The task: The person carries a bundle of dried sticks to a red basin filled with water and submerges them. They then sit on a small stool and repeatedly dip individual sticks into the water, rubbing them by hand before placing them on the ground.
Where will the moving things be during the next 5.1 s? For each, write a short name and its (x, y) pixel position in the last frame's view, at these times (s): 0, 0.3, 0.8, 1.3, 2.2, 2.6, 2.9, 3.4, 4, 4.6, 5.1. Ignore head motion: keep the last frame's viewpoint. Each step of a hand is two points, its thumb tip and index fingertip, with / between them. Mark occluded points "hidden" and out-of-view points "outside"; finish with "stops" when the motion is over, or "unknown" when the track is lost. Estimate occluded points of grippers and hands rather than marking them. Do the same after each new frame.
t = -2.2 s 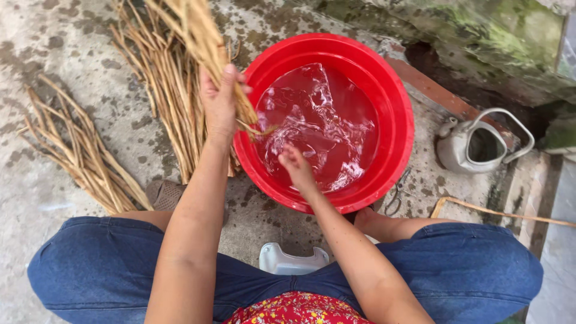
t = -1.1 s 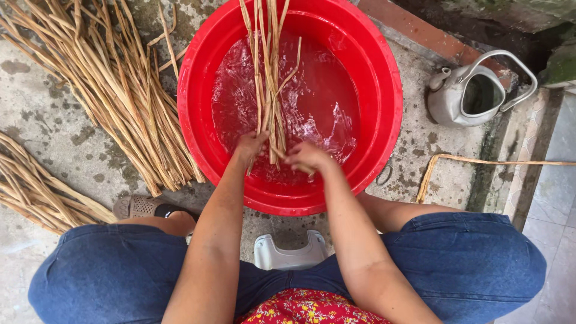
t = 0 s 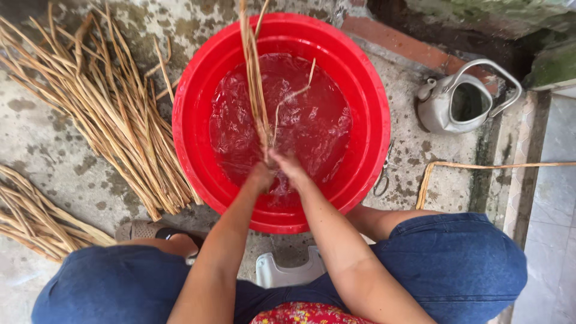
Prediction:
small bundle of dried sticks: (257, 99) (287, 135) (267, 180) (230, 141) (182, 148) (205, 129) (270, 182) (241, 172) (262, 157) (176, 150) (230, 146)
left hand: (272, 175)/(272, 174) (295, 201)/(283, 196) (220, 241)/(205, 220) (206, 169)/(194, 168) (127, 206)/(123, 206) (198, 193)/(192, 187) (255, 240)/(237, 236) (173, 212)/(167, 209) (252, 224)/(240, 219) (137, 209)/(145, 186) (228, 211)/(218, 197)
right hand: (277, 154)/(287, 149) (283, 155)/(281, 156) (340, 124)/(330, 124) (267, 144)/(269, 147) (330, 134)/(322, 137) (222, 160)/(232, 149) (274, 132)/(264, 135) (345, 134)/(341, 137) (260, 146)/(256, 139) (321, 139)/(325, 142) (221, 167)/(224, 161)

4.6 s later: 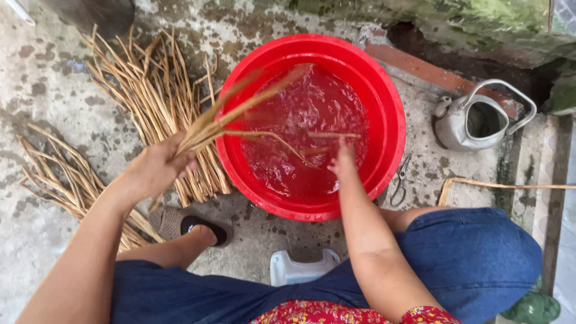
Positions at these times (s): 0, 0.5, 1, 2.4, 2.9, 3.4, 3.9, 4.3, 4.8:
small bundle of dried sticks: (225, 119) (265, 129) (304, 166) (291, 118) (292, 115) (267, 130) (243, 120) (215, 101) (195, 96)
left hand: (192, 156)/(198, 142) (258, 178)/(250, 168) (277, 194)/(263, 193) (273, 163)/(272, 153) (294, 167)/(285, 172) (255, 139)/(262, 149) (251, 104)/(257, 118) (226, 88)/(240, 92) (204, 83)/(224, 83)
right hand: (342, 139)/(345, 144) (254, 147)/(257, 143) (342, 124)/(332, 123) (296, 159)/(301, 153) (283, 151)/(292, 141) (332, 113)/(324, 118) (284, 124)/(274, 108) (315, 110)/(305, 100) (308, 113)/(297, 106)

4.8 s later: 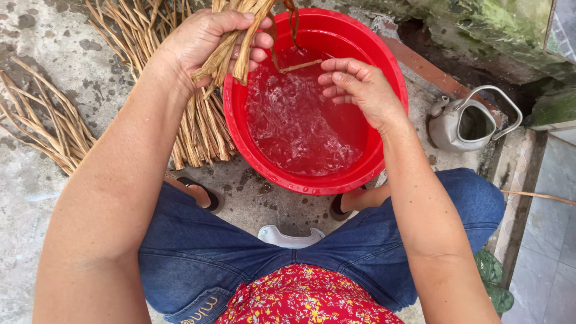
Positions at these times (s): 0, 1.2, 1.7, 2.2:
small bundle of dried sticks: (245, 22) hidden (82, 173) (65, 163)
right hand: (337, 73)/(326, 65) (329, 99)/(320, 93) (319, 116)/(312, 112) (308, 124)/(300, 119)

